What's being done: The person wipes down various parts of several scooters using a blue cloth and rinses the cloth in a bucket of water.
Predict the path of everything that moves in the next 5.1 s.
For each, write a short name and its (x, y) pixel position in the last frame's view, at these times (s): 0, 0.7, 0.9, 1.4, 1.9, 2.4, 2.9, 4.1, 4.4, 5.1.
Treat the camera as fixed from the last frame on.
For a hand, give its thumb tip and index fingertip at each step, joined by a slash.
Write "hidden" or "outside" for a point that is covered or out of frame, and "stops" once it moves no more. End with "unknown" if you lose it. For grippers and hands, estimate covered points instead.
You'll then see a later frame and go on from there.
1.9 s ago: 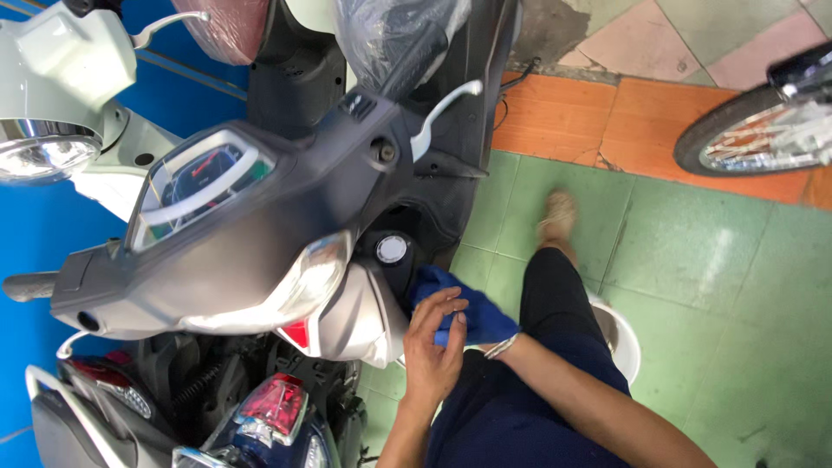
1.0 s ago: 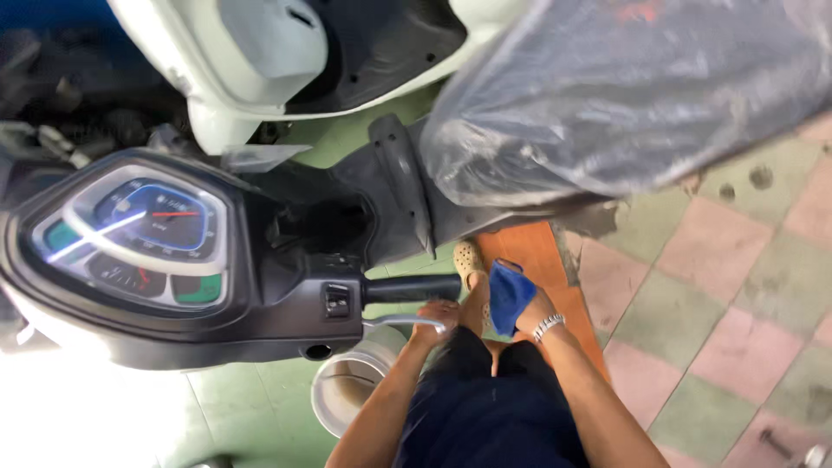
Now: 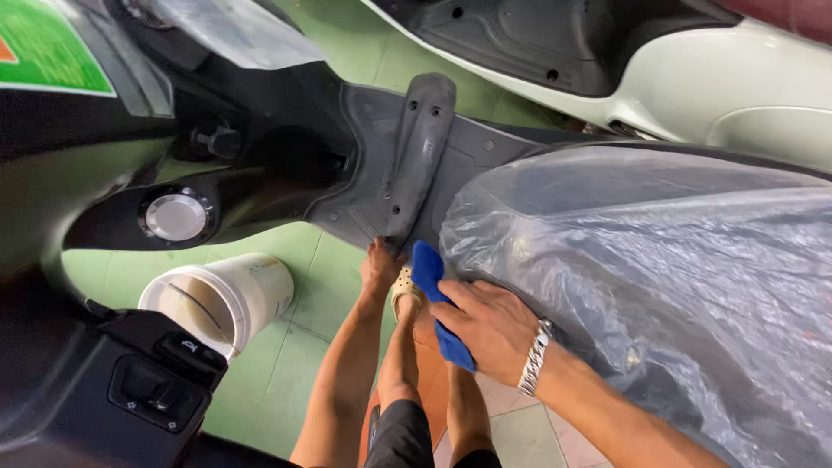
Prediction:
blue cloth: (438, 296) (458, 362) (451, 336) (442, 297) (442, 279) (444, 280) (435, 283) stops
long black plastic cover: (419, 153) (397, 161) (416, 198) (468, 186) (466, 195) (465, 199) (461, 205) stops
bunch of screws and washers: hidden hidden hidden (398, 177) (398, 177) (398, 177) (399, 177) (398, 169) (408, 176) (436, 216)
left hand: (402, 256)/(379, 237) (393, 292)/(392, 282) (415, 346)/(418, 337) (422, 319)/(420, 320) (389, 217)/(382, 209) (388, 193)/(382, 181) (396, 196)/(387, 181) (412, 197)/(397, 182) (416, 180)/(407, 167) (423, 219)/(428, 203)
right hand: (451, 337)/(439, 310) (462, 375)/(449, 346) (456, 319)/(448, 316) (442, 292)/(444, 288) (435, 273)/(432, 276) (436, 278)/(447, 273) (428, 283)/(431, 282) stops

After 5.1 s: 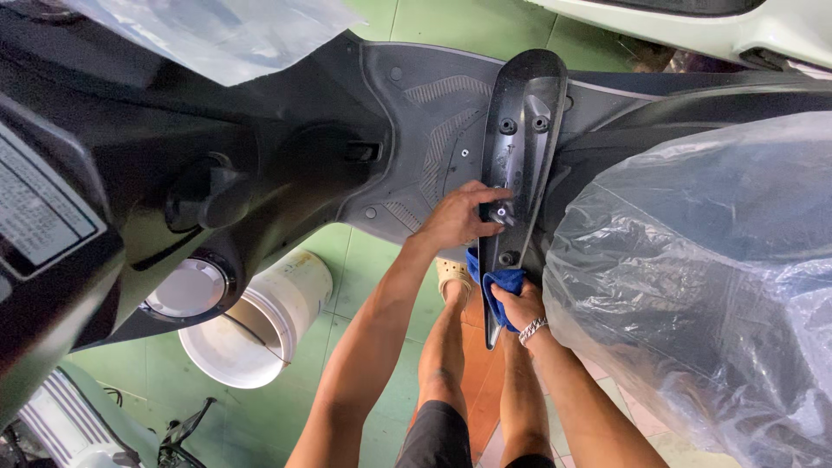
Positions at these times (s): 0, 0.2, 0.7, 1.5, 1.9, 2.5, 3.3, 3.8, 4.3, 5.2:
blue cloth: (501, 285) (501, 285) (497, 284) (498, 284) (500, 284) (494, 373) outside outside outside hidden
long black plastic cover: (519, 182) (516, 183) (512, 180) (511, 180) (511, 182) (468, 252) outside outside outside hidden
bunch of screws and washers: (499, 208) (498, 198) (498, 198) (498, 198) (498, 198) (473, 246) outside outside outside hidden
left hand: (488, 218)/(494, 198) (461, 163)/(455, 154) (445, 161)/(441, 157) (483, 179)/(480, 163) (463, 156)/(456, 144) (461, 313)/(455, 306) outside outside unknown
right hand: (492, 285)/(497, 280) (492, 286)/(499, 281) (491, 284)/(500, 281) (492, 285)/(499, 282) (494, 285)/(499, 280) (488, 387)/(488, 376) outside outside outside unknown

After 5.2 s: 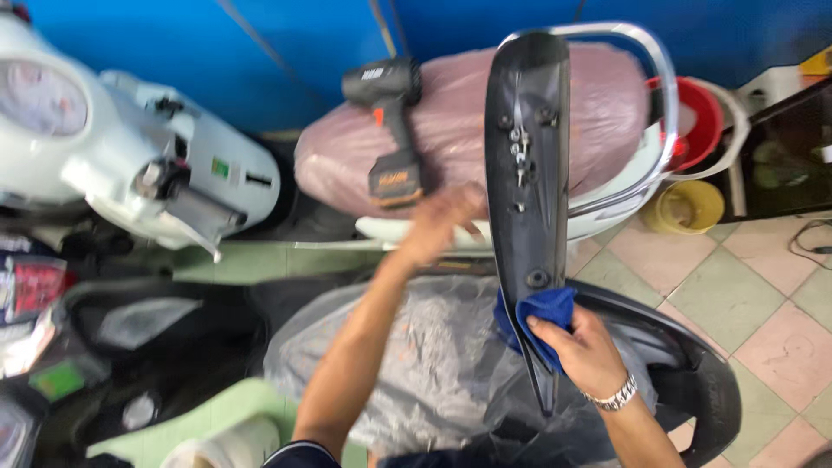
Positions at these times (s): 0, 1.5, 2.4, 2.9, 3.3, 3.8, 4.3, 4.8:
blue cloth: (539, 316) (270, 392) hidden hidden hidden hidden hidden hidden
long black plastic cover: (528, 202) (218, 385) (177, 381) (162, 381) (169, 382) (180, 386) stops
bunch of screws and washers: (520, 153) (207, 365) hidden hidden hidden hidden hidden hidden
left hand: (471, 199)/(472, 188) (185, 460)/(185, 439) (167, 420)/(173, 411) (151, 421)/(157, 413) (156, 419)/(162, 411) (166, 417)/(170, 408) stops
right hand: (532, 323)/(527, 320) (263, 393)/(259, 391) (107, 336)/(108, 314) (111, 328)/(116, 314) (109, 326)/(112, 317) (104, 327)/(121, 321) (91, 329)/(116, 328) (122, 325)/(127, 312)

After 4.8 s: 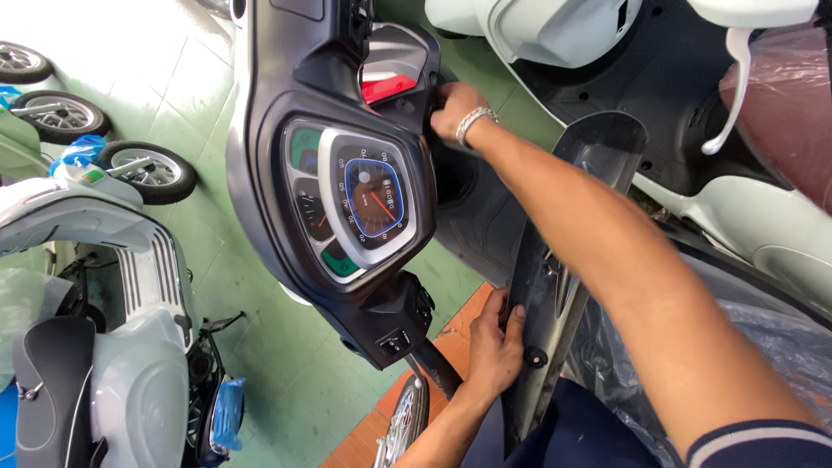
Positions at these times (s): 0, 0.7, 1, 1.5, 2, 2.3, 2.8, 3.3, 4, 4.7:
long black plastic cover: (556, 279) (598, 330) (607, 432) outside outside outside outside (700, 427) outside outside
bunch of screws and washers: hidden (601, 277) (609, 353) (469, 457) outside (529, 467) (606, 426) (642, 369) (657, 382) (657, 382)
black scooter seat wrapped in clear plastic: (761, 338) (761, 338) (820, 455) outside (564, 396) (459, 284) (458, 276) (458, 276) (458, 276) (519, 330)
left hand: (523, 305)/(521, 292) (562, 381)/(563, 365) outside outside outside outside (567, 467)/(570, 458) outside outside outside
right hand: (439, 113)/(441, 97) outside outside outside outside outside outside outside outside outside

